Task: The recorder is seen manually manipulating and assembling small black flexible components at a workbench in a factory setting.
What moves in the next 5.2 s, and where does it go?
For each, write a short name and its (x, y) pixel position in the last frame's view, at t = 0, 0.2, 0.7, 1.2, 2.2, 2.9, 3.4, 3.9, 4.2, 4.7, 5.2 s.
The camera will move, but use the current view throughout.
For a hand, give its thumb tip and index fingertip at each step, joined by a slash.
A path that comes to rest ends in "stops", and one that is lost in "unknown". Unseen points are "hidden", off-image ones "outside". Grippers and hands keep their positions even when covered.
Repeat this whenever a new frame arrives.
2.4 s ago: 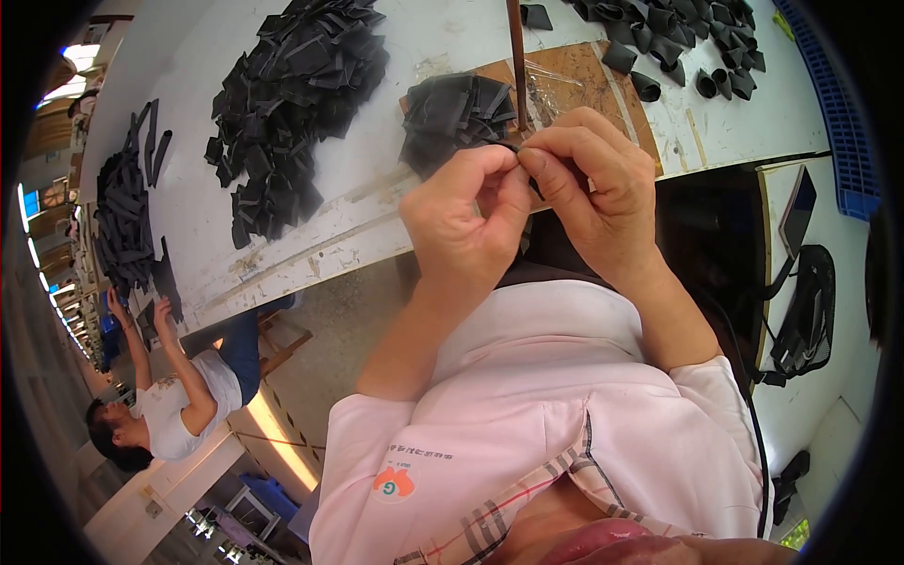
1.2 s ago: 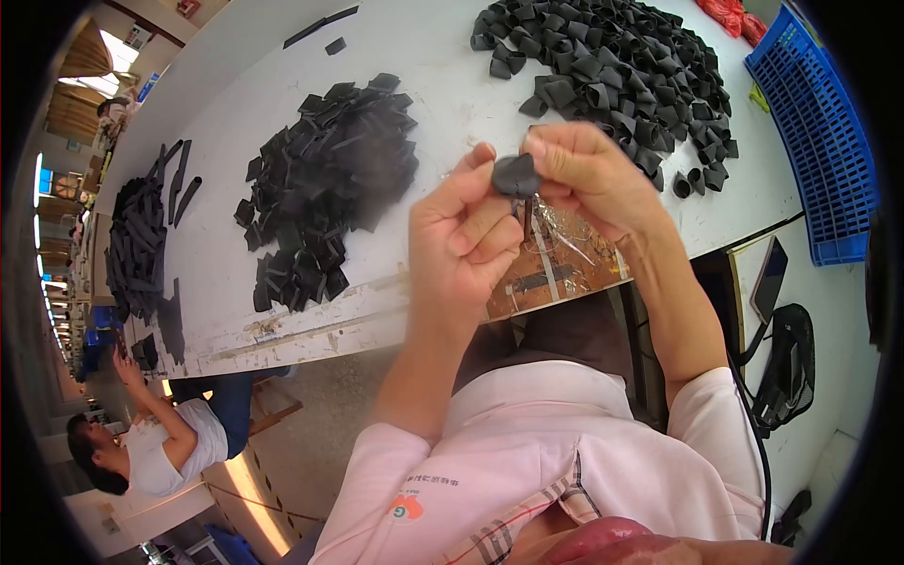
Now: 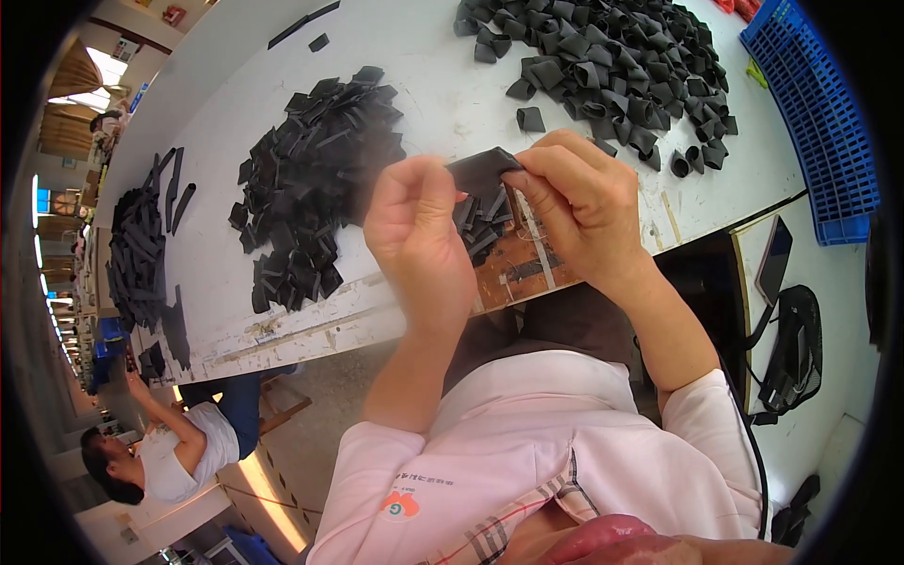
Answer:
small black fabric loop: hidden hidden hidden hidden (519, 250) (500, 258) (504, 265) stops
left hand: (430, 171)/(441, 164) (424, 175)/(437, 166) (455, 180)/(448, 173) (450, 217)/(443, 211) (507, 273)/(508, 257) (494, 265)/(491, 259) (507, 273)/(500, 271) (504, 276)/(498, 275) (494, 274)/(492, 275) (501, 281)/(498, 285) (495, 275)/(494, 272)
right hand: (521, 177)/(524, 164) (517, 178)/(525, 169) (608, 86)/(580, 93) (547, 247)/(537, 266) (529, 237)/(519, 245) (527, 253)/(538, 228) (520, 271)/(516, 258) (517, 277)/(519, 267) stops

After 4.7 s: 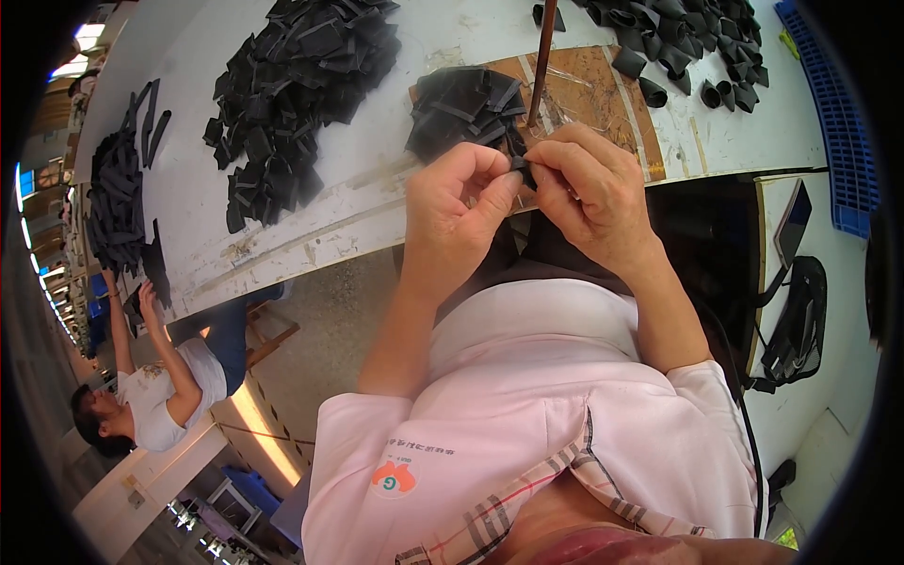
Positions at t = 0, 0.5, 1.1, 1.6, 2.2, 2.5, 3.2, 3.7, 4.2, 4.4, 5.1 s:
small black fabric loop: (520, 164) (521, 164) (515, 153) (602, 152) (551, 103) (544, 99) (527, 37) (535, 41) (494, 20) (512, 44) (539, 37)
left hand: (515, 176)/(510, 181) (506, 169)/(505, 167) (495, 155)/(486, 133) (475, 125)/(475, 117) (519, 101)/(522, 97) (483, 86)/(497, 57) (486, 39)/(488, 21) (544, 31)/(534, 1) (425, 17)/(433, 12) (456, 35)/(461, 31) (547, 34)/(536, 25)
right hand: (536, 172)/(538, 163) (533, 167)/(540, 162) (531, 158)/(535, 145) (602, 110)/(585, 132) (591, 72)/(577, 108) (591, 60)/(568, 89) (550, 4)/(550, 47) (551, 56)/(571, 11) (538, 45)/(539, 15) (541, 60)/(553, 38) (555, 50)/(547, 30)

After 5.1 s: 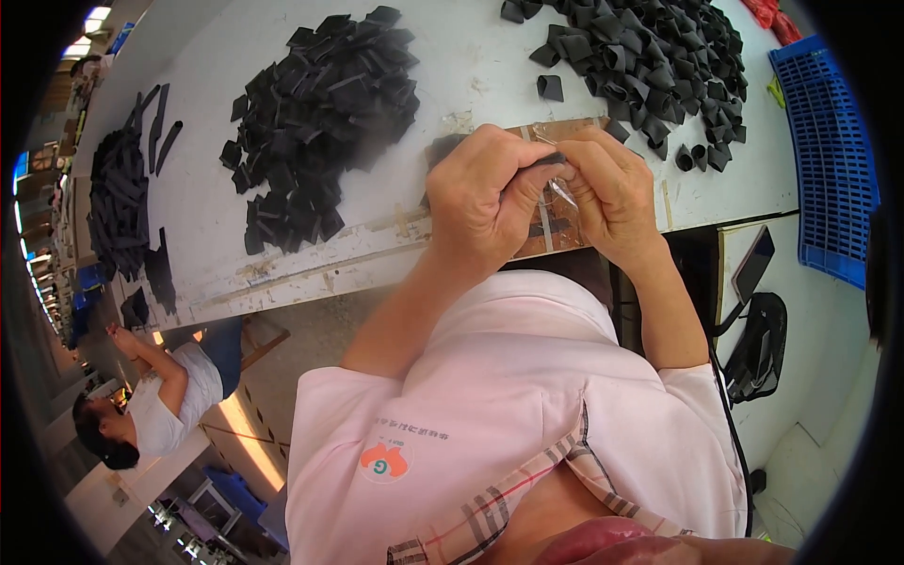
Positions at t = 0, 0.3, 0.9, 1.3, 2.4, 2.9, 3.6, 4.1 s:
small black fabric loop: (548, 160) (673, 49) hidden hidden hidden hidden hidden hidden
small black fabric loop: hidden hidden hidden hidden (531, 195) (539, 206) (548, 169) (551, 177)
left hand: (554, 163)/(548, 153) (507, 166)/(503, 168) (457, 167)/(455, 150) (476, 188)/(479, 185) (523, 202)/(522, 195) (521, 196)/(522, 183) (521, 160)/(524, 126) (551, 165)/(556, 153)
right hand: (557, 166)/(554, 151) (668, 83)/(642, 85) (579, 185)/(564, 201) (554, 201)/(546, 219) (545, 213)/(548, 198) (568, 188)/(561, 205) (556, 139)/(558, 172) (542, 200)/(566, 160)

